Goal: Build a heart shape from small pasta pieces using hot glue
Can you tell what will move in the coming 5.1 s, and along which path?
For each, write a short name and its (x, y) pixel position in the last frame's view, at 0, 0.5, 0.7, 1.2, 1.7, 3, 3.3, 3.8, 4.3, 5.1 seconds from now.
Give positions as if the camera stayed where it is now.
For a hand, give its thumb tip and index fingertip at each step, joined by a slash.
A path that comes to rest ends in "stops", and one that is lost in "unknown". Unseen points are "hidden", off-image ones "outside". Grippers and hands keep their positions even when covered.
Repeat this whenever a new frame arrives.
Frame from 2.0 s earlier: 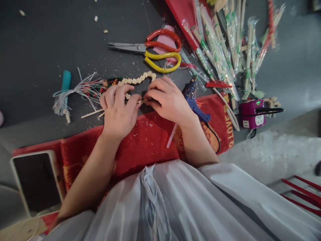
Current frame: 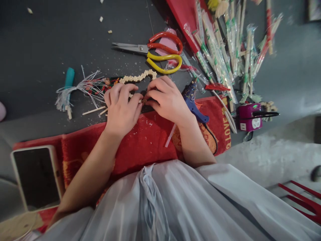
left hand: (140, 103)/(145, 99) (140, 103)/(142, 99) (140, 104)/(142, 97) (135, 108)/(138, 106) (137, 108)/(138, 106) (138, 109)/(140, 107) (139, 110)/(141, 109) (139, 110)/(138, 112) stops
right hand: (149, 99)/(145, 102) (147, 98)/(144, 102) (147, 98)/(144, 102) (147, 99)/(143, 101) (145, 100)/(144, 103) (160, 94)/(154, 95) (161, 98)/(157, 98) (167, 104)/(168, 107) (167, 101)/(166, 105) (164, 100)/(166, 102)

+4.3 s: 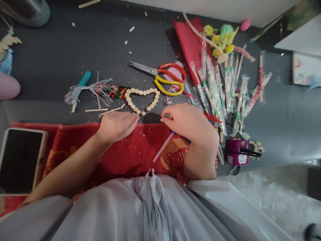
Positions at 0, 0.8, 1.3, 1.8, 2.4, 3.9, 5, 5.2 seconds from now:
left hand: (137, 117)/(134, 120) (136, 118)/(136, 120) (137, 118)/(135, 121) (135, 114)/(136, 110) (135, 112)/(138, 107) (134, 113)/(137, 109) (135, 113)/(137, 110) (136, 113)/(138, 106)
right hand: (164, 118)/(163, 120) (162, 116)/(163, 118) (161, 114)/(162, 116) (157, 110)/(150, 103) (154, 108)/(147, 109) (148, 113)/(144, 111) stops

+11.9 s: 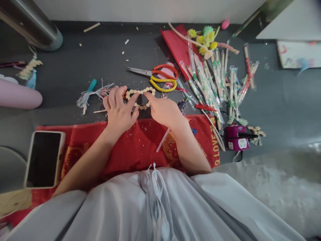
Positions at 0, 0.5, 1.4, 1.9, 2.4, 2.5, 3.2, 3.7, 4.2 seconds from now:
left hand: (135, 107)/(138, 94) (131, 110)/(129, 94) (135, 116)/(142, 112) (135, 118)/(143, 112) (136, 118)/(144, 113) (137, 118)/(144, 113) (137, 118)/(142, 115) stops
right hand: (155, 105)/(144, 93) (162, 102)/(154, 91) (159, 111)/(149, 116) (159, 111)/(149, 116) (159, 111)/(149, 116) (159, 111)/(149, 116) (150, 109)/(143, 104) stops

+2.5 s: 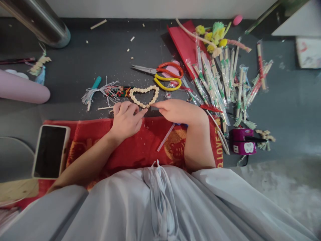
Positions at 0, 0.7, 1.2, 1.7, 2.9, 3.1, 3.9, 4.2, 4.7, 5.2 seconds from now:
small flower-shaped pasta piece: (147, 106) (148, 106) (148, 107) (149, 105) (152, 120) stops
left hand: (139, 116)/(147, 111) (139, 116)/(145, 114) (139, 116)/(144, 113) (140, 116)/(144, 112) (151, 122)/(148, 121) (150, 123)/(149, 121) (141, 110)/(139, 107) (142, 109)/(139, 103) (144, 112)/(143, 109) (140, 111)/(141, 106)
right hand: (162, 110)/(151, 114) (153, 108)/(146, 103) (151, 107)/(147, 105) (152, 106)/(147, 104) (158, 121)/(154, 122) (156, 121)/(156, 124) (156, 111)/(152, 105) (157, 105)/(149, 99) (159, 105)/(154, 108) (153, 106)/(150, 108)

